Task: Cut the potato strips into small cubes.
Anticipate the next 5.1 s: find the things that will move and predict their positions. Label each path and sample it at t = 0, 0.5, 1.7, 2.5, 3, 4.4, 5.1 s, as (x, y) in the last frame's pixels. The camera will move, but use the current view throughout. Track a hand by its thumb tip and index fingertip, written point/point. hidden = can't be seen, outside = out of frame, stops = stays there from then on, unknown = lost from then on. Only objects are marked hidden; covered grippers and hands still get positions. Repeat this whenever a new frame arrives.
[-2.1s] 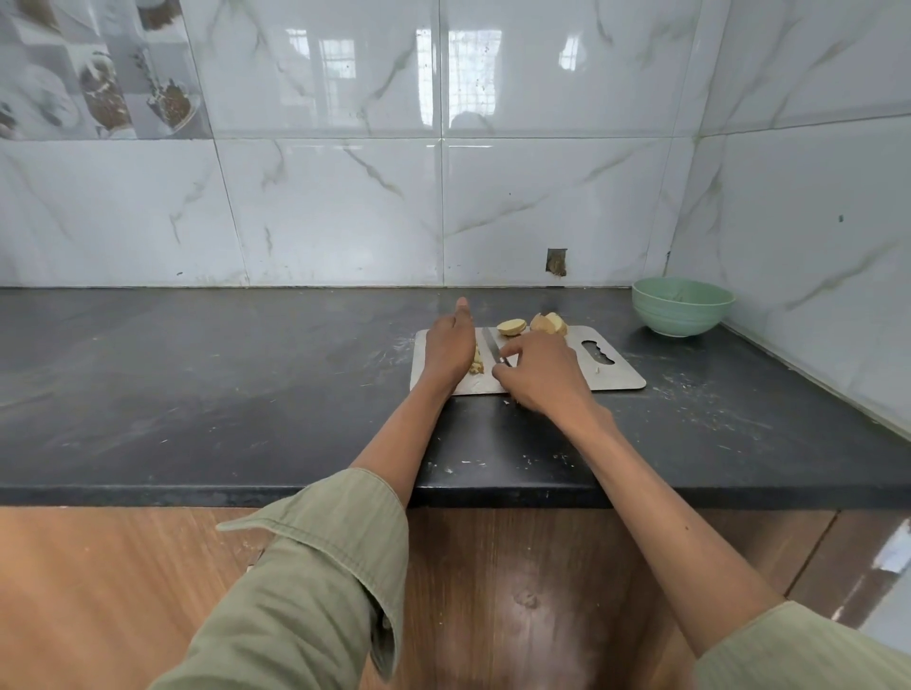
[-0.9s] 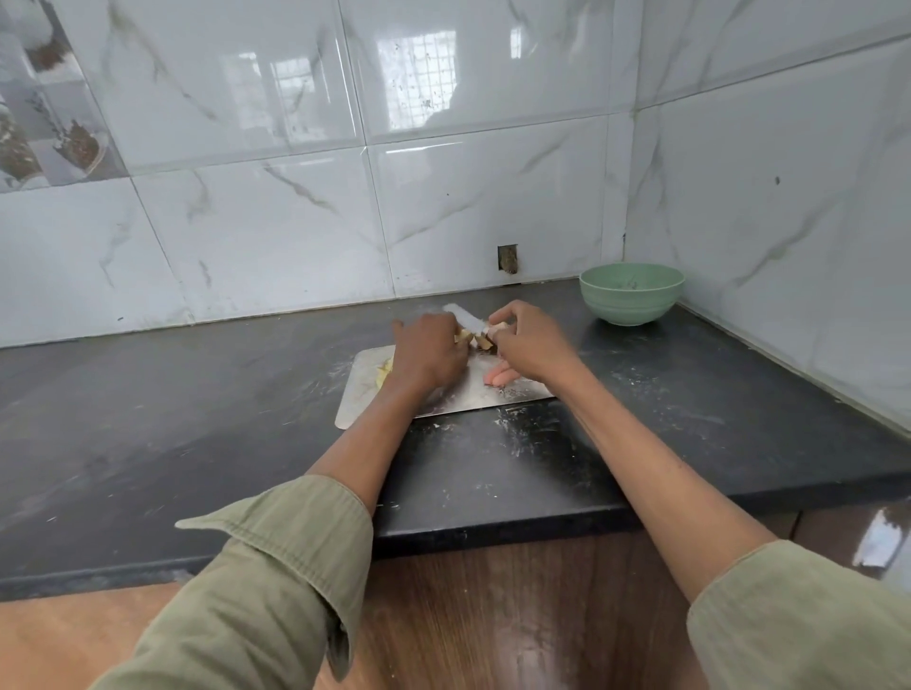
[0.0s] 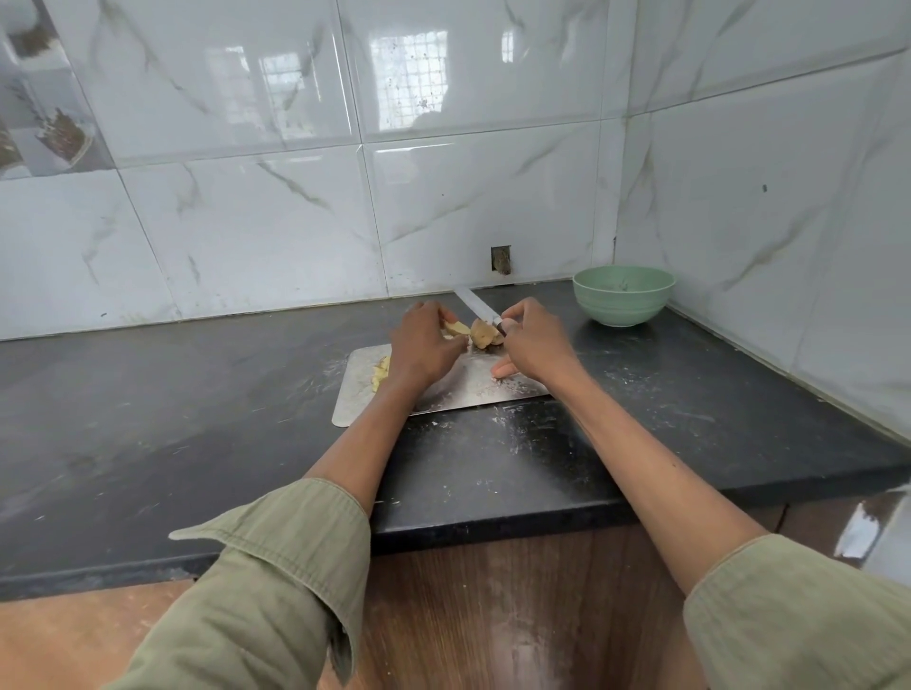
small kitchen knife: (487, 313) (492, 305) (475, 377) (475, 381) (473, 381) (468, 380) (466, 379)
thick potato slice: (457, 329) (458, 343) (458, 380) (456, 380) (456, 381) (448, 378) (448, 378)
left hand: (466, 341)/(454, 326) (444, 323)/(436, 347) (468, 385)/(462, 374) (467, 384)/(457, 381) (459, 384)/(455, 379) (453, 382)/(447, 370) (456, 383)/(451, 373)
right hand: (508, 321)/(504, 322) (511, 307)/(503, 311) (490, 394)/(486, 376) (484, 393)/(475, 376) (481, 395)/(486, 399) (477, 391)/(468, 384) (476, 390)/(466, 371)

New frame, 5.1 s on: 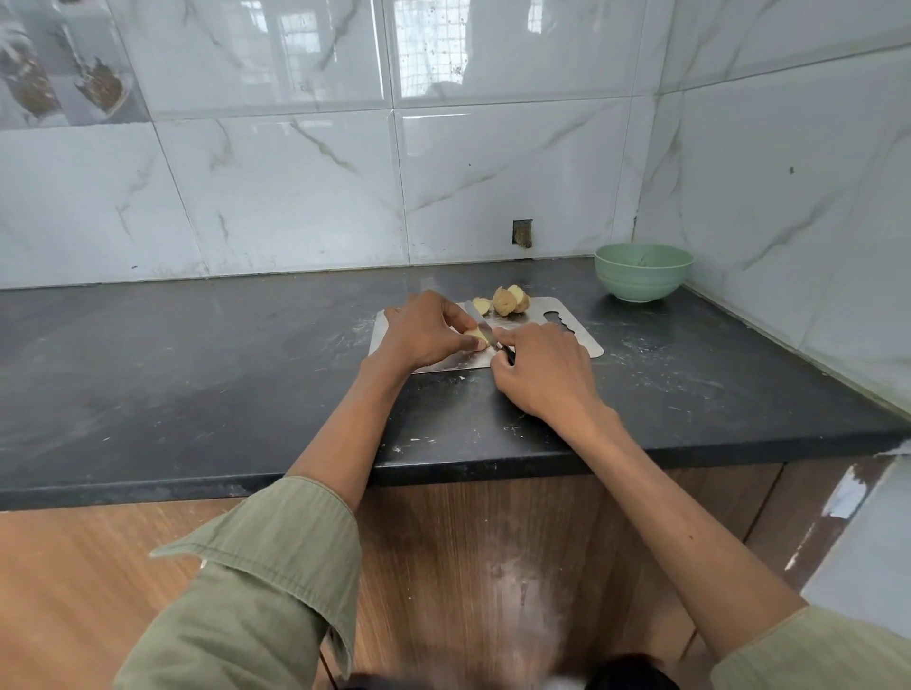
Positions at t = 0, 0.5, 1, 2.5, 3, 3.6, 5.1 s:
right hand: (503, 349)/(492, 332) (494, 350)/(489, 351) (498, 345)/(488, 329) (486, 344)/(483, 347) (480, 344)/(480, 340) (487, 345)/(476, 337) (479, 350)/(473, 348)

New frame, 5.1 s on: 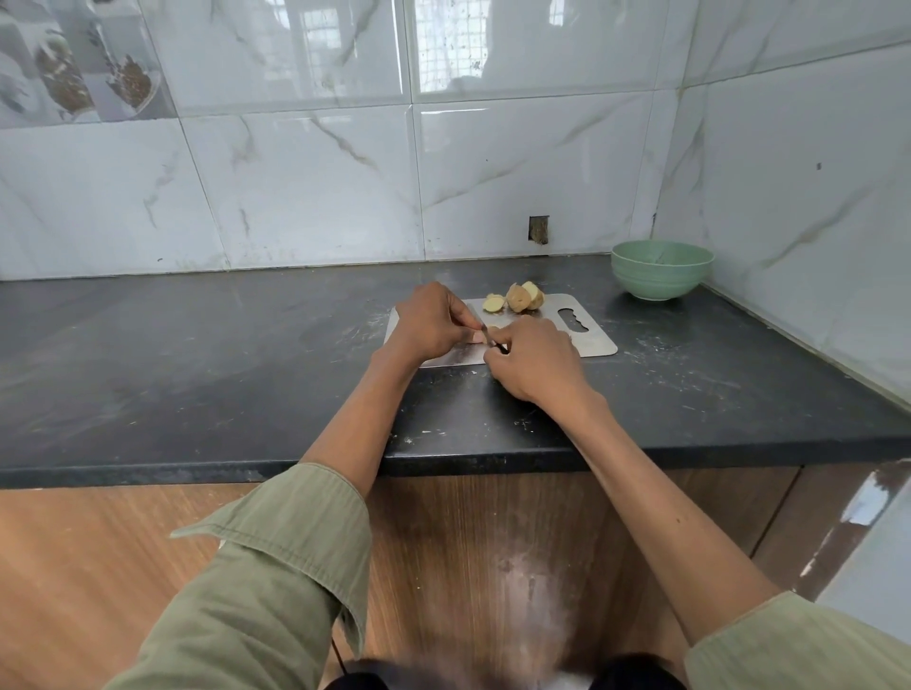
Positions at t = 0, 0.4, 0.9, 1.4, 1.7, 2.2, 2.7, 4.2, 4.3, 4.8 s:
small kitchen knife: (492, 339) (490, 337) (488, 339) (525, 300) (521, 306) (517, 322) (514, 325) (508, 336) stops
left hand: (477, 340)/(478, 332) (469, 338)/(472, 333) (469, 338)/(474, 332) (478, 337)/(488, 316) (472, 338)/(503, 327) (496, 331)/(503, 320) (494, 333)/(496, 327) (498, 336)/(497, 329) stops
right hand: (492, 345)/(486, 344) (495, 346)/(485, 339) (488, 347)/(486, 352) (532, 326)/(525, 332) (528, 328)/(528, 319) (515, 335)/(523, 323) (515, 337)/(518, 323) (514, 353)/(529, 363) (508, 349)/(521, 360) (508, 343)/(511, 334)

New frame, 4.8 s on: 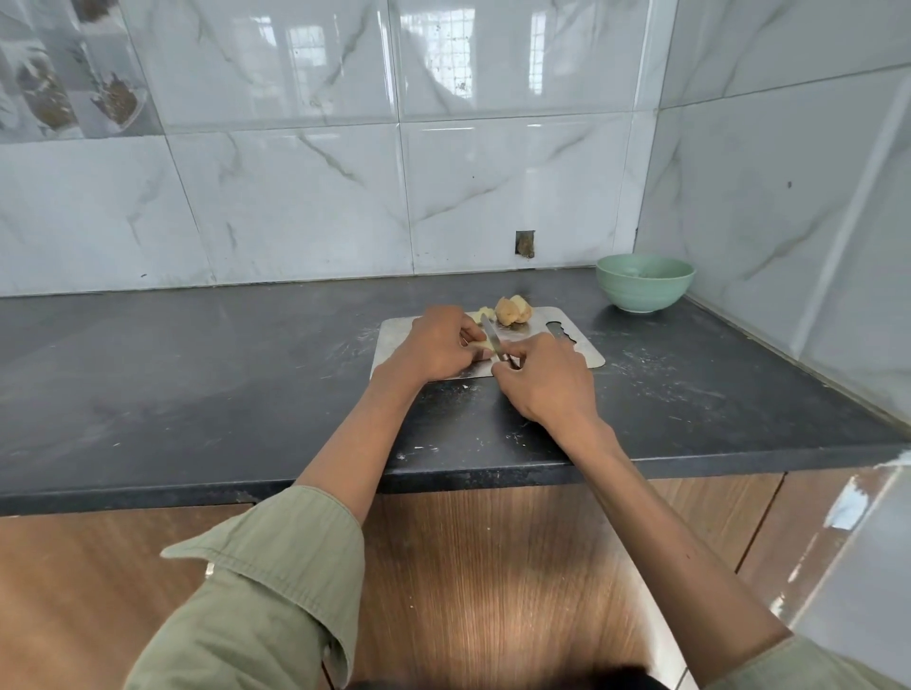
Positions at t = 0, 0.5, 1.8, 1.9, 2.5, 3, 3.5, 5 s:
right hand: (498, 357)/(501, 348) (497, 355)/(501, 354) (495, 355)/(492, 346) (494, 356)/(490, 347) (493, 360)/(502, 376) (493, 356)/(489, 351) (491, 361)/(494, 372) (484, 354)/(494, 371)

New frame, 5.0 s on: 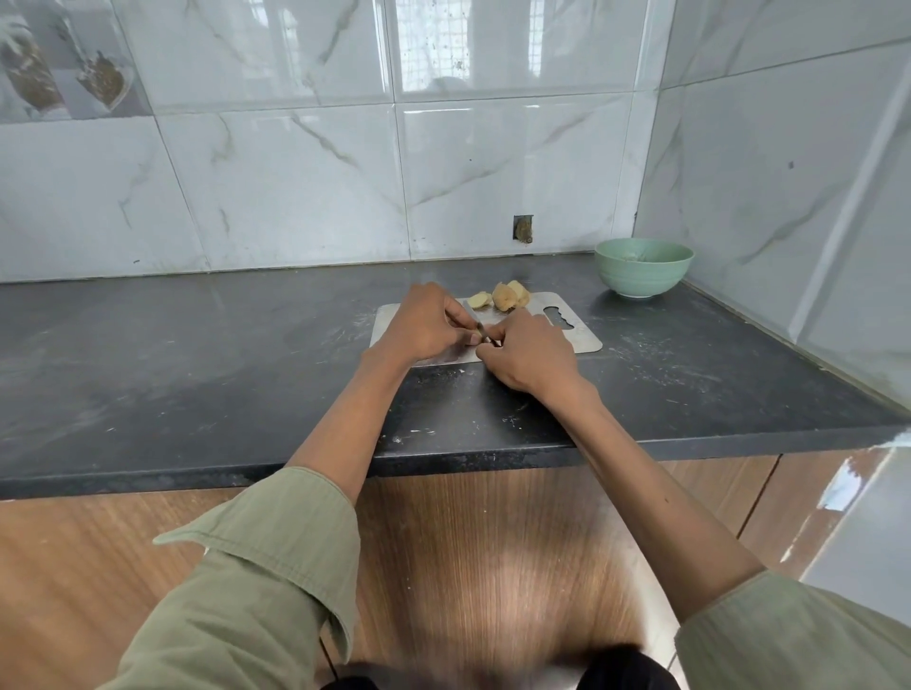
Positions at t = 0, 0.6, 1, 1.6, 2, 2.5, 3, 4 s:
right hand: (481, 338)/(491, 356) (483, 337)/(478, 326) (477, 341)/(484, 353) (485, 337)/(481, 340) (483, 339)/(477, 337) (480, 347)/(493, 357) (481, 338)/(481, 350) (475, 338)/(477, 350)

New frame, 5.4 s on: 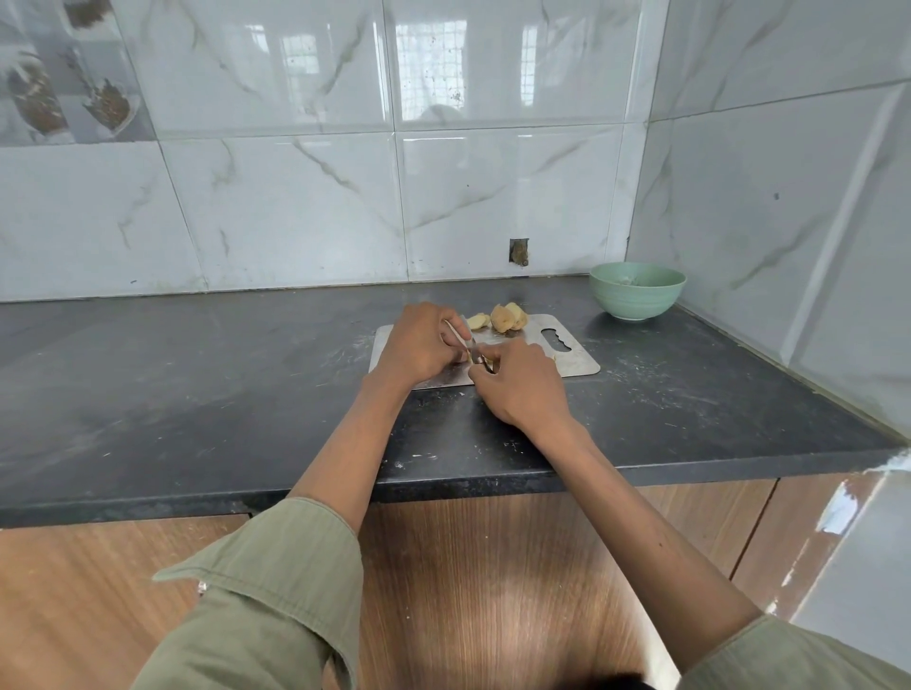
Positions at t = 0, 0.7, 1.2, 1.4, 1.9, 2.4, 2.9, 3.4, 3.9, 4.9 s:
small kitchen knife: (468, 346) (466, 349) (473, 341) (488, 325) (478, 333) (470, 341) (509, 338) (511, 343) (496, 355) (442, 349)
thick potato slice: hidden hidden hidden (482, 355) (482, 355) (482, 355) (482, 355) (482, 355) (482, 355) (428, 367)
left hand: (456, 363)/(464, 348) (460, 362)/(465, 348) (453, 350)/(462, 343) (445, 335)/(464, 330) (469, 339)/(467, 330) (460, 334)/(459, 329) (481, 345)/(483, 338) (463, 347)/(482, 347) (427, 295)/(438, 319) (433, 318)/(438, 316)
right hand: (478, 362)/(474, 366) (472, 366)/(482, 379) (478, 359)/(476, 369) (492, 344)/(493, 326) (481, 335)/(472, 333) (480, 360)/(470, 342) (514, 352)/(517, 336) (514, 352)/(516, 348) (516, 372)/(511, 396) (445, 360)/(443, 360)

